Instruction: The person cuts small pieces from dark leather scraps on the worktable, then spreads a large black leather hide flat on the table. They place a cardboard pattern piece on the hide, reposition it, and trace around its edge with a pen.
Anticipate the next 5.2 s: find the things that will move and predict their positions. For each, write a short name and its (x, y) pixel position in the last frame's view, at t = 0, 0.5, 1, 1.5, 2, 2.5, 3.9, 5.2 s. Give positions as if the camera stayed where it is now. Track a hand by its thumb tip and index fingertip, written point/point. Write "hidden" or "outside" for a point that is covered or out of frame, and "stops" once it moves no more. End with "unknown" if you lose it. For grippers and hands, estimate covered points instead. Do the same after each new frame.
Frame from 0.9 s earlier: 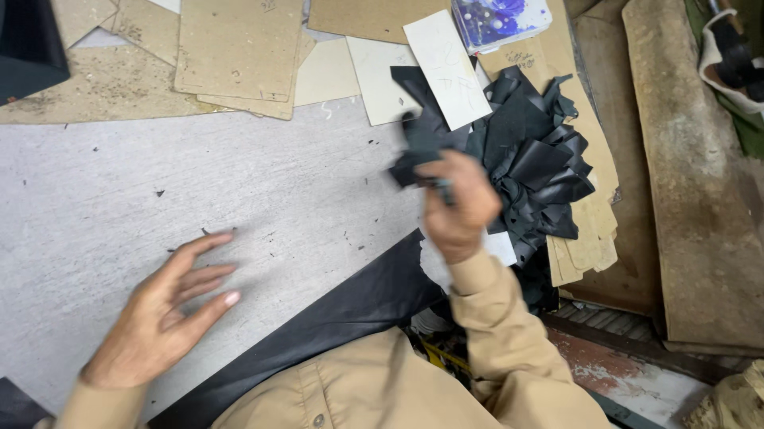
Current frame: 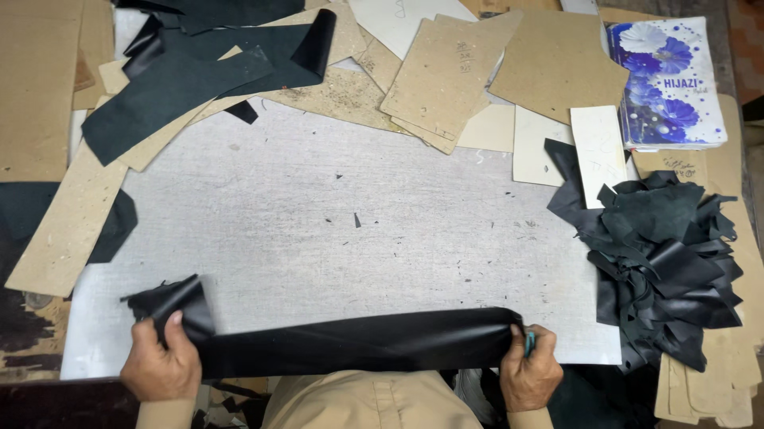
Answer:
large black leather hide: (352, 343) (372, 283) (360, 292) (383, 279) (349, 287) (357, 288) stops
long curved cardboard pattern: (340, 101) (340, 101) (340, 101) (340, 101) (340, 101) (315, 95) (572, 197) (376, 242)
teal utility knife: (529, 343) (542, 225) stops
dark green leather strip: (167, 101) (167, 101) (167, 101) (167, 101) (167, 101) (161, 91) (164, 93) (202, 94)
left hand: (181, 307)/(164, 317) (232, 177)/(215, 172) (227, 182)/(195, 159) (214, 172)/(191, 148) (200, 171)/(186, 158) (188, 123)/(148, 93) (170, 138)/(143, 119) (259, 240)/(263, 226)
right hand: (516, 323)/(530, 327) (525, 216)/(549, 213) (386, 257)/(431, 214) (241, 350)/(223, 282) (321, 220)/(333, 157) (312, 129)/(331, 53) (565, 216)/(583, 181) (510, 230)/(527, 216)

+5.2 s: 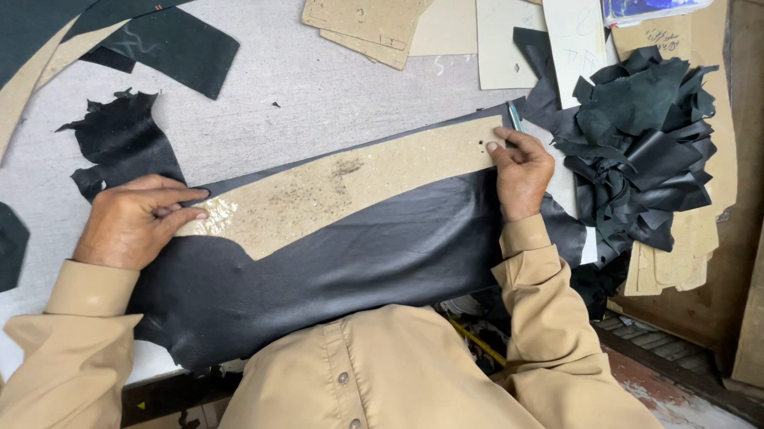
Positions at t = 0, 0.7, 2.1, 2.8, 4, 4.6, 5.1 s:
large black leather hide: (340, 262) (340, 262) (340, 262) (352, 292) (375, 275) (350, 253) (350, 253)
long curved cardboard pattern: (340, 188) (366, 176) (351, 185) (351, 185) (351, 185) (351, 185) (341, 179)
left hand: (199, 217)/(198, 199) (186, 230)/(200, 210) (218, 367)/(161, 353) (241, 400)/(235, 374) (234, 408)/(199, 382) (232, 273)/(200, 252) (276, 252)/(232, 216)
right hand: (488, 145)/(506, 126) (497, 171)/(499, 148) (512, 273)/(529, 253) (507, 335)/(499, 312) (509, 346)/(510, 326) (526, 177)/(530, 159) (494, 168)/(501, 151)

